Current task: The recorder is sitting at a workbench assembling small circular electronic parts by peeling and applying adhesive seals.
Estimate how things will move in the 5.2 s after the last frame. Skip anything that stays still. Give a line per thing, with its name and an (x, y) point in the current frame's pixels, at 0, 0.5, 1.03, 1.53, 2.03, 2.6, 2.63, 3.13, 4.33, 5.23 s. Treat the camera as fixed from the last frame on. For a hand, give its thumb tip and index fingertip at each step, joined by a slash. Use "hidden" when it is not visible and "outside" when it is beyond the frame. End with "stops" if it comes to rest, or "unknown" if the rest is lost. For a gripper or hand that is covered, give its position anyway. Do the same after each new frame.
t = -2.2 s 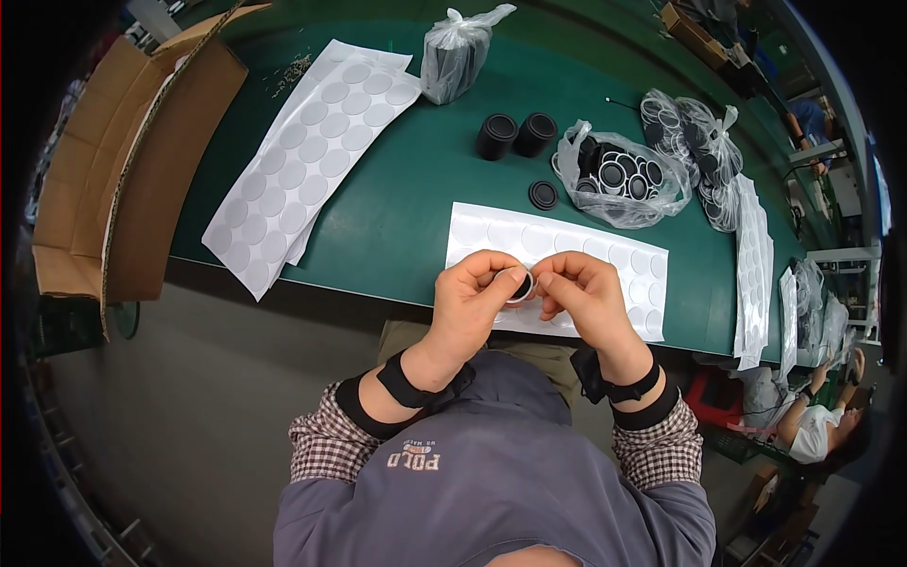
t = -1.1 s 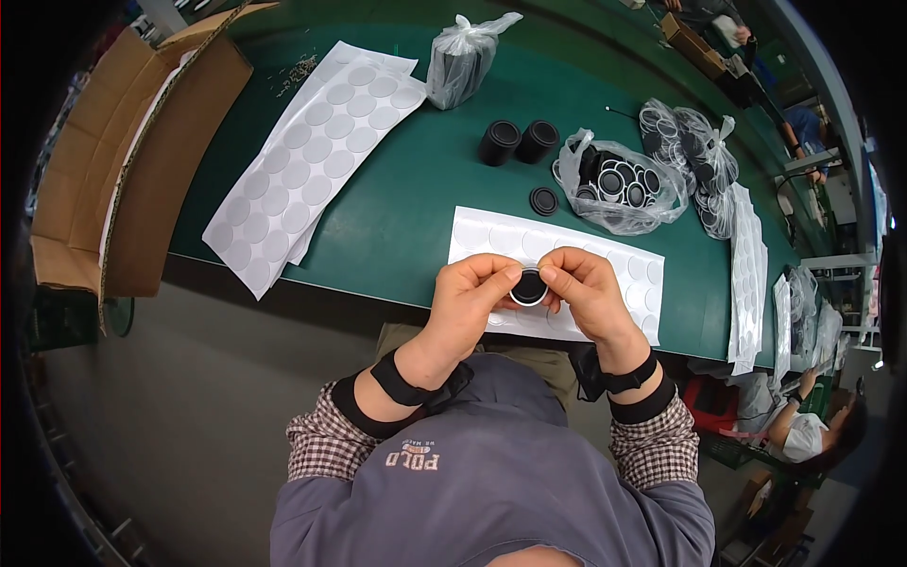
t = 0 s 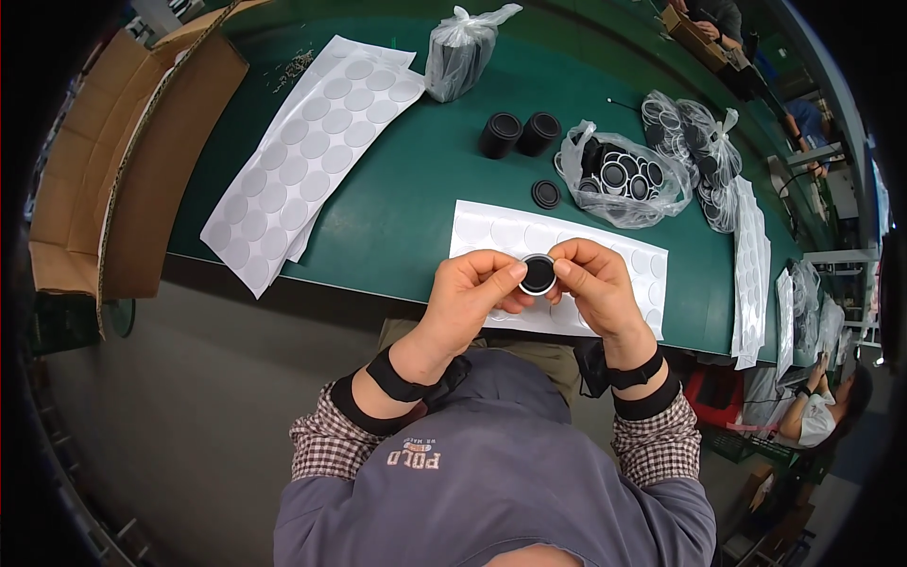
black round diaphragm with white rim: (536, 275) (538, 269) (535, 261) (539, 261) (538, 256) (621, 168) (621, 168) hidden hidden hidden
black round diaphragm: (544, 193) (544, 193) (544, 193) (544, 193) (544, 193) (544, 193) (544, 193) (543, 193) (536, 219) (542, 272)
left hand: (517, 266)/(525, 273) (518, 271)/(528, 275) (517, 269)/(526, 262) (526, 276)/(521, 252) (538, 279)/(529, 240) (543, 269)/(521, 213) (542, 267)/(519, 213) (554, 265)/(522, 201) (524, 221)/(513, 199) (534, 282)/(533, 273)
right hand: (558, 263)/(548, 265) (561, 268)/(552, 253) (551, 273)/(547, 247) (537, 281)/(539, 244) (554, 272)/(547, 244) (640, 198)/(643, 183) (642, 199)/(647, 186) (548, 207)/(557, 198) (557, 231)/(556, 221) (561, 237)/(566, 229)

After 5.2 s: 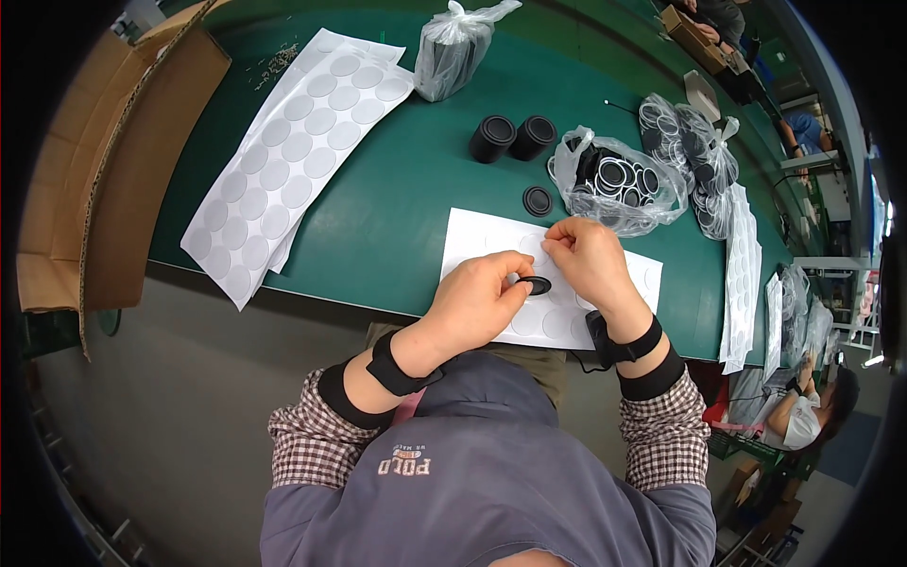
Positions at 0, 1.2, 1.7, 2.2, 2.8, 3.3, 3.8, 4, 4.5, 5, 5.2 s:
white adhesive ring seal: hidden hidden (543, 255) (561, 262) (534, 275) (531, 277) (529, 276) stops
left hand: (524, 292)/(523, 282) (526, 291)/(528, 286) (525, 293)/(529, 283) (529, 281)/(531, 276) (515, 249)/(534, 258) (516, 255)/(532, 260) stops
right hand: (553, 244)/(558, 237) (553, 242)/(560, 239) (559, 252)/(565, 251) (586, 251)/(586, 255) (558, 263)/(556, 269) unknown

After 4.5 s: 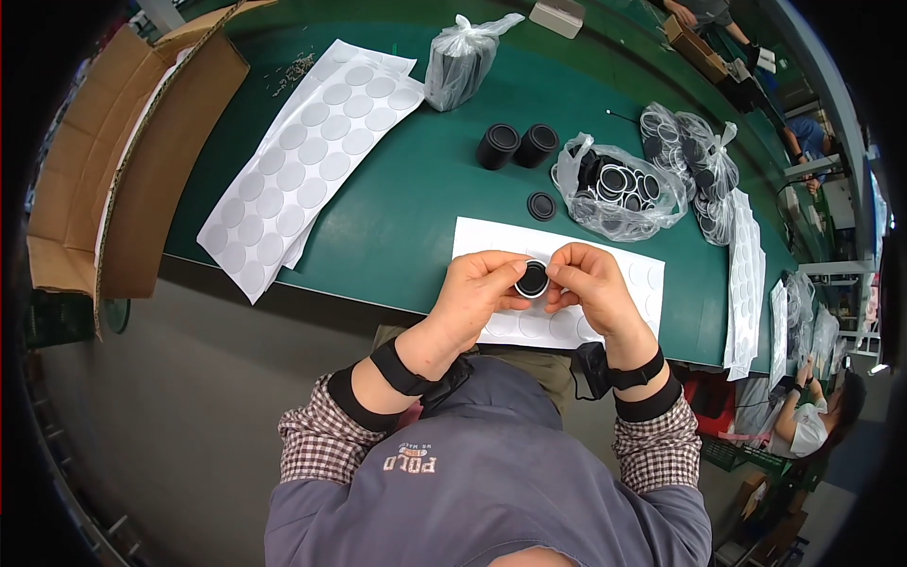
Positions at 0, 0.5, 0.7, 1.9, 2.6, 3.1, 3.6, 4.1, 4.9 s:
white adhesive ring seal: (531, 279) (529, 280) (528, 280) (521, 288) (522, 291) (521, 294) (528, 292) (534, 284) (532, 267)
right hand: (552, 265)/(552, 272) (551, 265)/(550, 271) (551, 266)/(549, 272) (547, 276)/(544, 280) (534, 270)/(533, 276) (534, 270)/(532, 279) (544, 274)/(539, 281) (554, 267)/(546, 271) (553, 272)/(548, 253)

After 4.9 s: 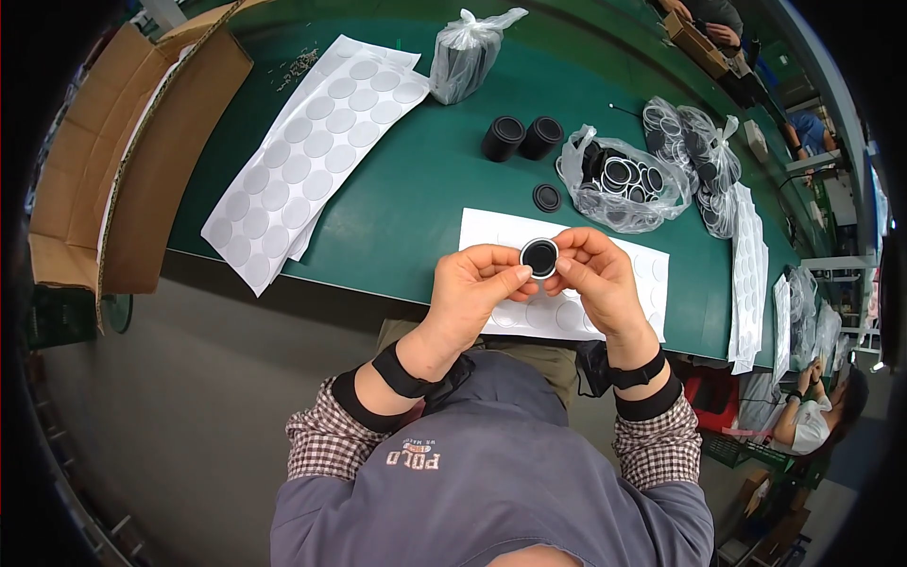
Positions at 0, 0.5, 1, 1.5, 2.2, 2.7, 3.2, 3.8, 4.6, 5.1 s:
black round diaphragm: (539, 258) (540, 257) (542, 257) (573, 223) hidden hidden hidden hidden hidden hidden
black round diaphragm: (547, 197) (547, 197) (547, 197) (547, 197) (546, 196) (545, 198) (542, 202) (507, 219) (540, 287) (541, 293)
white adhesive ring seal: (539, 258) (540, 257) (542, 257) (573, 223) hidden hidden hidden hidden hidden hidden
white sheet of ring stickers: (564, 274) (564, 274) (564, 274) (564, 274) (564, 274) (564, 274) (564, 274) (566, 283) (591, 287) (591, 287)
left hand: (525, 270)/(527, 261) (531, 275)/(521, 241) (539, 279)/(528, 238) (550, 264)/(532, 213) (549, 253)/(517, 195) (549, 267)/(527, 192) (547, 241)/(524, 189) (503, 229)/(499, 214) (531, 289)/(535, 279) (531, 292)/(535, 286)
right hand: (559, 263)/(554, 244) (547, 276)/(548, 241) (553, 275)/(550, 244) (584, 241)/(580, 210) (552, 207)/(559, 193) (555, 202)/(557, 201) (565, 201)/(569, 198) (556, 266)/(557, 258) (561, 246)/(565, 242) (562, 245)/(566, 243)

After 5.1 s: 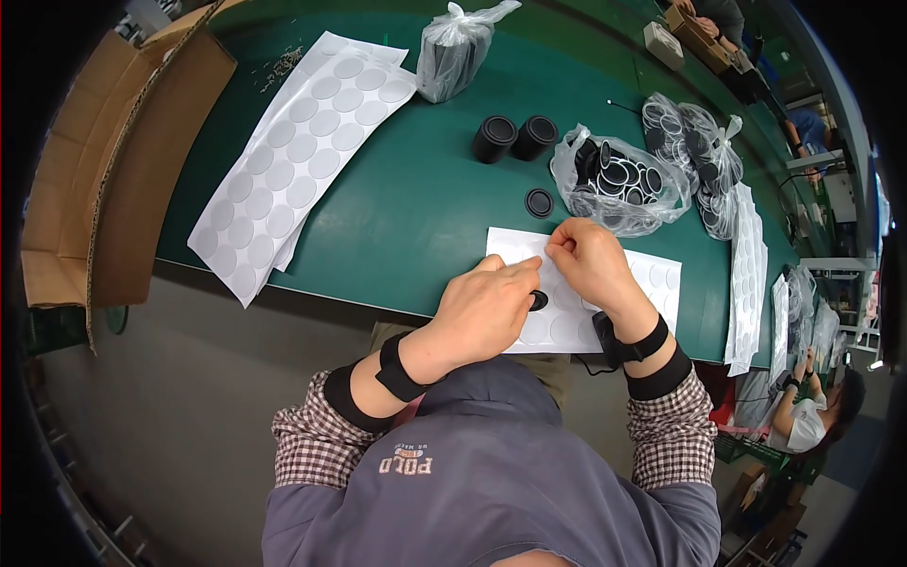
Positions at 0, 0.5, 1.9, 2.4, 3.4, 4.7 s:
black round diaphragm: (534, 301) (534, 299) (528, 268) (528, 269) (520, 272) (513, 275)
white adhesive ring seal: hidden (539, 260) (528, 267) (528, 268) (520, 271) (513, 274)
left hand: (525, 298)/(528, 292) (518, 300)/(526, 293) (506, 242)/(533, 255) (507, 246)/(532, 256) (510, 258)/(526, 258) (514, 267)/(520, 259)
right hand: (557, 248)/(562, 245) (557, 256)/(563, 252) (553, 258)/(552, 264) (551, 257)/(551, 263) (541, 259)/(540, 263) (536, 268)/(537, 267)

